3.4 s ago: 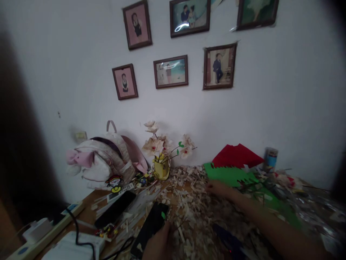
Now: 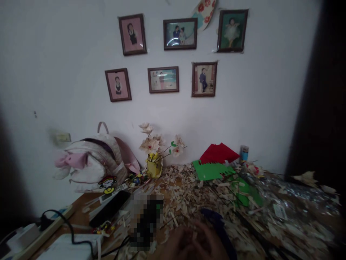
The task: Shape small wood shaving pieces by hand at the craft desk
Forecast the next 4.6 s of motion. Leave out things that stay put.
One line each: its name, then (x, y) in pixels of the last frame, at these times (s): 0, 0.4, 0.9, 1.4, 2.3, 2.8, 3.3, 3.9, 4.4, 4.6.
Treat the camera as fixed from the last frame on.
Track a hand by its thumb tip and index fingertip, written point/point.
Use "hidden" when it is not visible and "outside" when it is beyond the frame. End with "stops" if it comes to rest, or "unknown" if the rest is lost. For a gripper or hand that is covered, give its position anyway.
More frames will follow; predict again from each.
small pale wood shaving: (194, 235) (193, 238) (194, 242) (193, 242) (193, 241) (193, 239) (193, 242) (193, 244) (193, 246) (194, 241)
left hand: (192, 247)/(194, 238) (193, 250)/(192, 243) (189, 252)/(194, 242) (181, 237)/(185, 236) (195, 250)/(193, 251) (194, 246)/(189, 247) (194, 251)/(188, 250) (192, 255)/(186, 253) (195, 258)/(189, 257) (199, 251)/(191, 251)
right hand: (194, 242)/(190, 224) outside/(190, 228) (194, 256)/(190, 226) unknown

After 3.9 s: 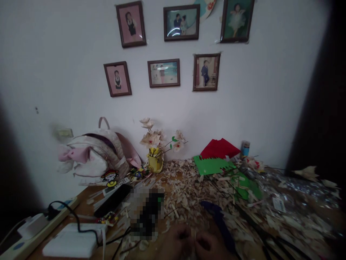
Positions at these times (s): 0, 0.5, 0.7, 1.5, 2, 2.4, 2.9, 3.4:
left hand: (192, 243)/(187, 241) (195, 246)/(189, 245) (199, 239)/(191, 239) (195, 242)/(194, 241) (199, 237)/(193, 237) (198, 241)/(196, 238) (194, 239)/(194, 237) (196, 239)/(192, 228)
right hand: (194, 242)/(194, 248) (192, 243)/(191, 249) (194, 238)/(194, 244) (193, 237)/(196, 246) (196, 239)/(195, 242) (194, 233)/(195, 242) (191, 236)/(196, 244) (193, 230)/(193, 240)

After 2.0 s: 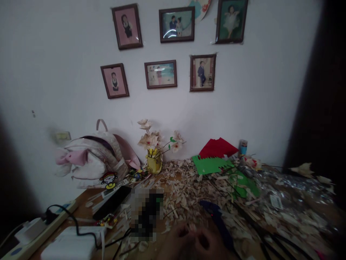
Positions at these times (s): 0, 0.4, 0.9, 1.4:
left hand: (197, 237)/(192, 237) (196, 241)/(195, 238) (193, 239)/(193, 236) (195, 239)/(191, 228)
right hand: (196, 239)/(194, 242) (193, 233)/(194, 242) (190, 236)/(195, 244) (192, 230)/(193, 240)

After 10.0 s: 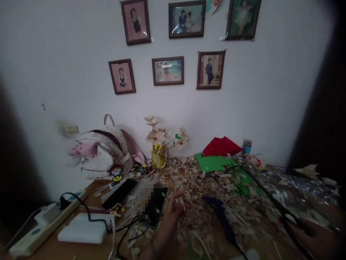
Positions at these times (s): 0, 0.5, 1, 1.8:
small pale wood shaving: (181, 201) hidden hidden (202, 235)
left hand: (184, 203)/(183, 196) (190, 207)/(188, 212) (197, 220)/(195, 221) (201, 235)/(200, 232)

